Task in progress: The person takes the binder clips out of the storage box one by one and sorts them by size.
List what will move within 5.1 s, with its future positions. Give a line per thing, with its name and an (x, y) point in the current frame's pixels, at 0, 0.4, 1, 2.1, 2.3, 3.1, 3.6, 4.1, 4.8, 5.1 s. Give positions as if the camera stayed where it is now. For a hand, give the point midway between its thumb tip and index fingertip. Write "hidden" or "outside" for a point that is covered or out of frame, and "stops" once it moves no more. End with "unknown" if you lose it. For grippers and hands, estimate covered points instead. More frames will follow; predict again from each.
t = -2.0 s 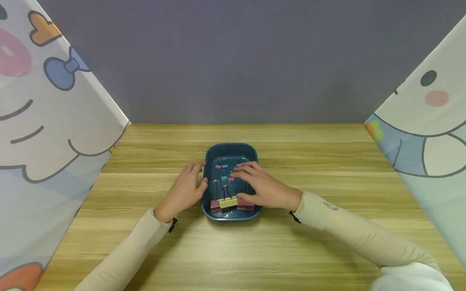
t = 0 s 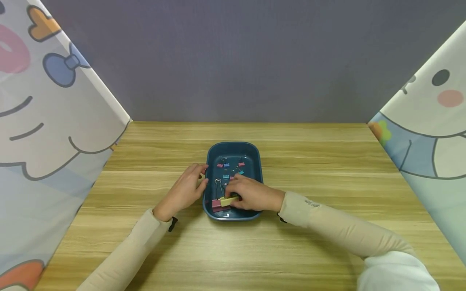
large yellow binder clip: (229, 201) (230, 201) (228, 202) (231, 192) (235, 189) (264, 166) (273, 160) (272, 162) (269, 165) (269, 166)
right hand: (227, 206) (228, 207) (226, 207) (233, 198) (238, 194) (268, 171) (278, 164) (276, 165) (272, 167) (272, 169)

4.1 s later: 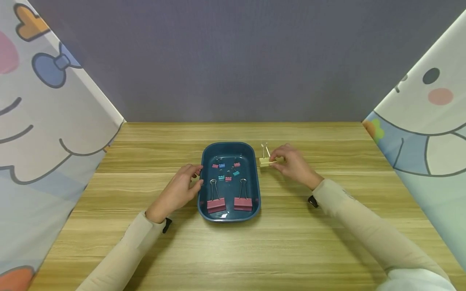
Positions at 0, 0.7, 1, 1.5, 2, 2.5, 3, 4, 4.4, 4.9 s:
right hand: (271, 165) (267, 167) (268, 169) (269, 169) (271, 168) (270, 166) (263, 170) (241, 185) (234, 190) (225, 195)

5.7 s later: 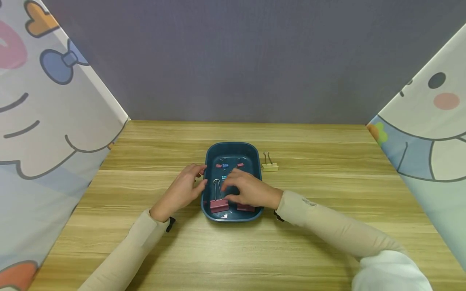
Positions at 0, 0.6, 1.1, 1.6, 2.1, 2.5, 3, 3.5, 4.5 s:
large pink binder clip: (219, 205) (219, 205) (219, 205) (218, 206) (219, 206) (219, 207) (223, 198) (227, 193) (257, 176)
right hand: (222, 199) (220, 201) (219, 205) (219, 209) (223, 212) (223, 210) (226, 202) (230, 197) (264, 180)

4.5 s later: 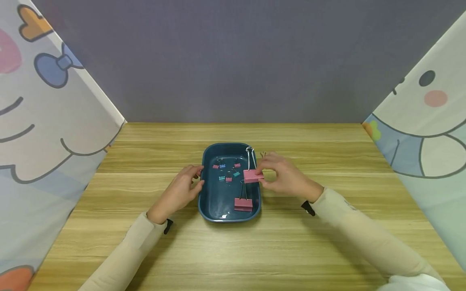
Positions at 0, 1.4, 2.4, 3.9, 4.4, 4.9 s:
large pink binder clip: (253, 175) (284, 165) (284, 167) stops
right hand: (260, 180) (290, 169) (289, 170) (279, 167) (269, 171) (257, 179)

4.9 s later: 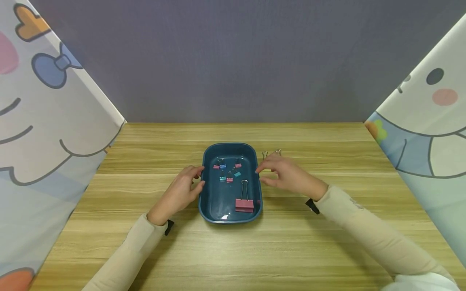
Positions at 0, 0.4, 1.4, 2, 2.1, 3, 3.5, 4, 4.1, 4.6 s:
large pink binder clip: (244, 205) (244, 205) (244, 205) (244, 205) (244, 205) (242, 206) (240, 204) (235, 199) (234, 197) (240, 187)
right hand: (259, 179) (250, 187) (242, 201) (243, 207) (243, 208) (245, 213) (242, 211) (238, 205) (237, 203) (243, 194)

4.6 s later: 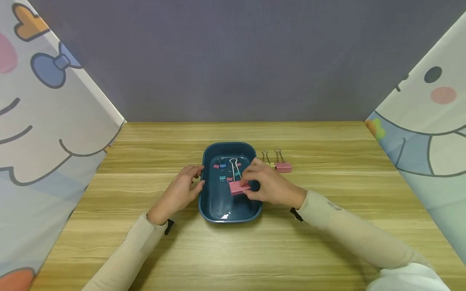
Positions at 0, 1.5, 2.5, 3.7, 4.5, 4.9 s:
large pink binder clip: (240, 187) (290, 167) (302, 166) (301, 168) (299, 167) hidden
right hand: (242, 193) (297, 173) (310, 170) (307, 171) (286, 167) (270, 167)

